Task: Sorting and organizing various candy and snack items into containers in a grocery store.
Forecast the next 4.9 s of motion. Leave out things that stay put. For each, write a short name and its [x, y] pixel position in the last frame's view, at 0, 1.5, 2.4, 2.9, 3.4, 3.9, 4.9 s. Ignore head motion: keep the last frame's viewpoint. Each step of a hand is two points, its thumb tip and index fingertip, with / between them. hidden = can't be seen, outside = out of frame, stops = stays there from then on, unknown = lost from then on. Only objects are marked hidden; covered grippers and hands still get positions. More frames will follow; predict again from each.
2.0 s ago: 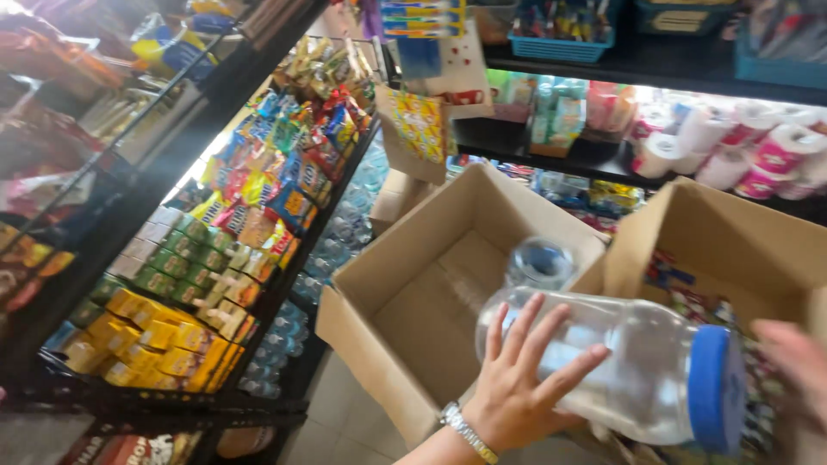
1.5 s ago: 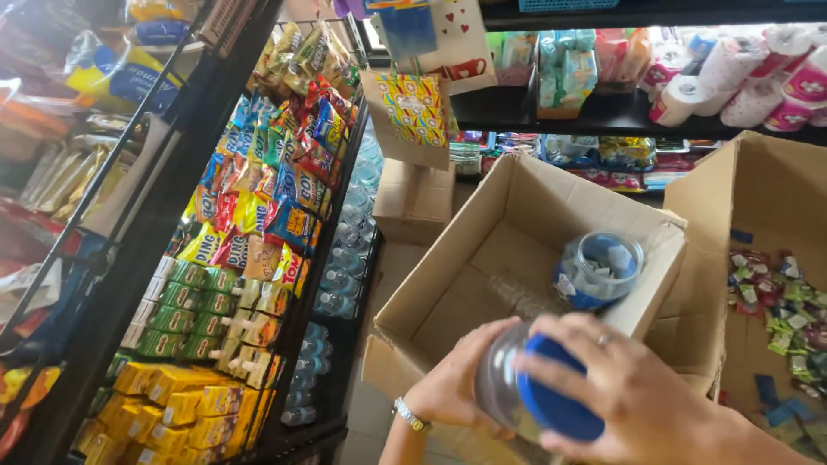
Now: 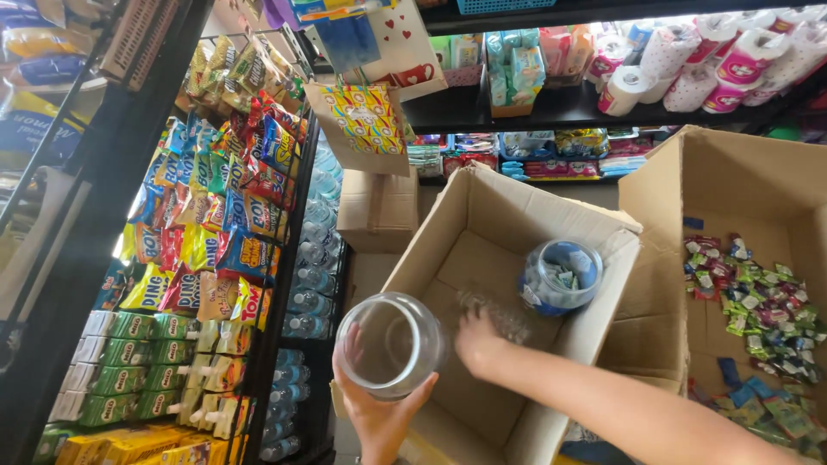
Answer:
clear plastic jar: [392, 344] [463, 328] outside [811, 374] [798, 369] [724, 345] [411, 365]
clear jar with blue label: [560, 278] [603, 252] outside outside outside outside [502, 249]
left hand: [435, 376]/[347, 335] [488, 372]/[420, 314] outside outside outside [826, 443]/[692, 307] [459, 385]/[346, 369]
right hand: [472, 360]/[462, 332] [619, 288]/[679, 192] outside outside outside outside [472, 299]/[454, 273]

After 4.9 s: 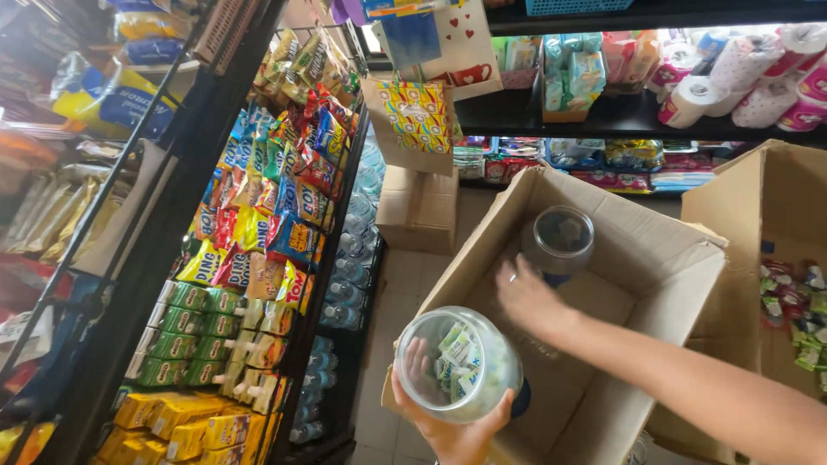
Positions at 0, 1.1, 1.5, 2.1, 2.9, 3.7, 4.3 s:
clear plastic jar: [457, 367] [493, 319] [448, 323] [591, 345] stops
clear ribbed plastic cup: [532, 336] outside outside [788, 390] outside stops
blue wrapped candy: hidden hidden hidden hidden hidden outside [767, 395]
left hand: [508, 392]/[396, 363] [542, 341]/[472, 303] [484, 352]/[440, 339] outside [754, 452]/[752, 449] outside outside
right hand: [516, 309]/[499, 281] outside outside [777, 424]/[758, 409] [796, 454]/[789, 434] outside outside

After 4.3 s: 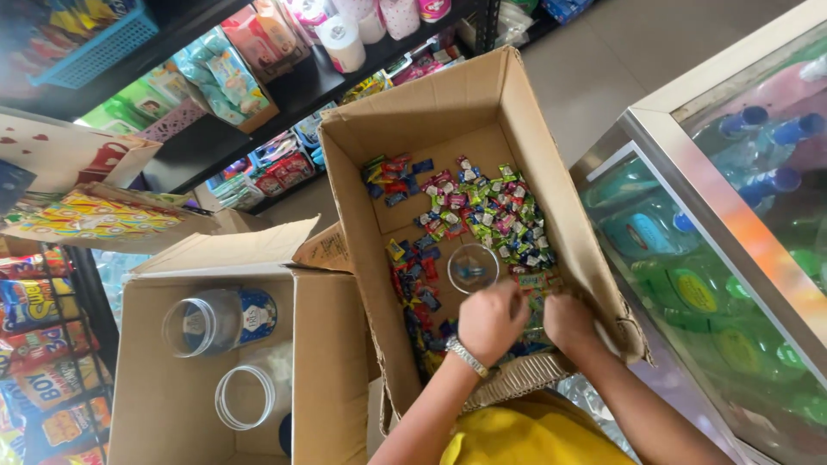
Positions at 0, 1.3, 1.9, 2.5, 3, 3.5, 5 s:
green candy packet: hidden hidden [453, 341] [480, 138] [447, 148] stops
left hand: [524, 299]/[515, 295] [511, 320]/[508, 319] [461, 332]/[439, 314] [453, 160]/[435, 151] [477, 274]/[480, 268] [524, 337]/[524, 323] [473, 321]/[460, 306]
right hand: [553, 307]/[555, 309] [513, 282]/[516, 271] [484, 284]/[492, 264] [504, 262]/[516, 249] [504, 214]/[511, 210] [560, 315]/[561, 315] [504, 322]/[488, 309]

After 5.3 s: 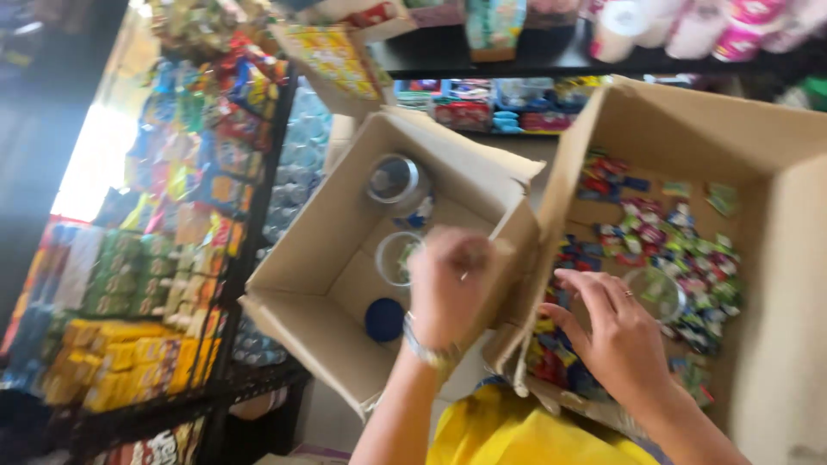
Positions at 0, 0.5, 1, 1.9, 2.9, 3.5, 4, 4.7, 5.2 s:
left hand: [477, 256]/[483, 241] [435, 238]/[417, 237] [611, 383]/[611, 379] [567, 378]/[566, 373] [573, 366]/[571, 365] [578, 369]/[585, 365] [582, 391]/[575, 383] [596, 349]/[595, 355] [480, 307]/[484, 292]
right hand: [552, 310]/[568, 280] [639, 372]/[656, 367] [642, 413]/[640, 412] [644, 421]/[645, 423] [626, 396]/[627, 392] [710, 312]/[714, 310] [591, 417]/[592, 411] [632, 394]/[627, 385] [562, 389]/[565, 371]

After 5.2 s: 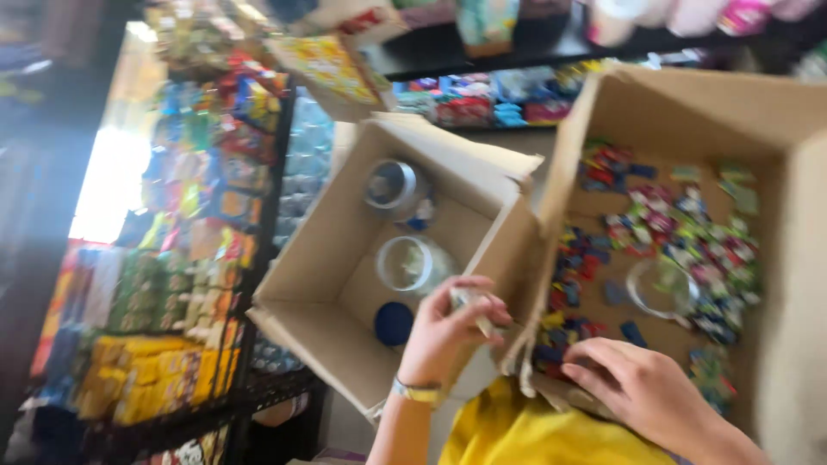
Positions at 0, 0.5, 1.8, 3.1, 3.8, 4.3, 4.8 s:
bunch of green candy packets: hidden hidden hidden outside [669, 392] [546, 406] [648, 371]
left hand: [484, 301]/[487, 285] [411, 250]/[394, 236] [594, 355]/[586, 352] [633, 396]/[633, 397] [577, 338]/[606, 326] [395, 271]/[391, 260] [496, 232]/[494, 220]
right hand: [572, 376]/[573, 357] [664, 326]/[671, 307] [686, 402]/[682, 403] outside [667, 389]/[645, 362] [539, 392]/[517, 385] [649, 355]/[628, 340]

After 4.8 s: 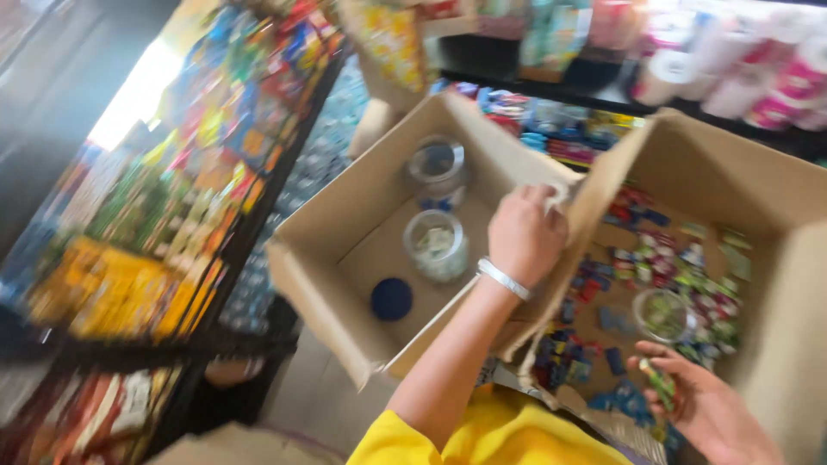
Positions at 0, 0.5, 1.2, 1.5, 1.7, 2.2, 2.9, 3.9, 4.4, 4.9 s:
bunch of green candy packets: [659, 382] outside outside outside outside [737, 430] [683, 382] [736, 291] [759, 239] [759, 239]
left hand: [559, 217]/[558, 206] [690, 395]/[692, 393] [667, 415]/[672, 400] [666, 403]/[666, 397] [679, 406]/[679, 394] [713, 429]/[699, 415] [697, 408]/[659, 393] [685, 397]/[670, 376] [627, 390]/[615, 383] [600, 403]/[617, 401]
right hand: [664, 367]/[643, 352] outside outside outside outside [743, 440]/[734, 414] [679, 385]/[650, 381] [755, 296]/[731, 286] [745, 315]/[723, 314] [635, 422]/[635, 414]

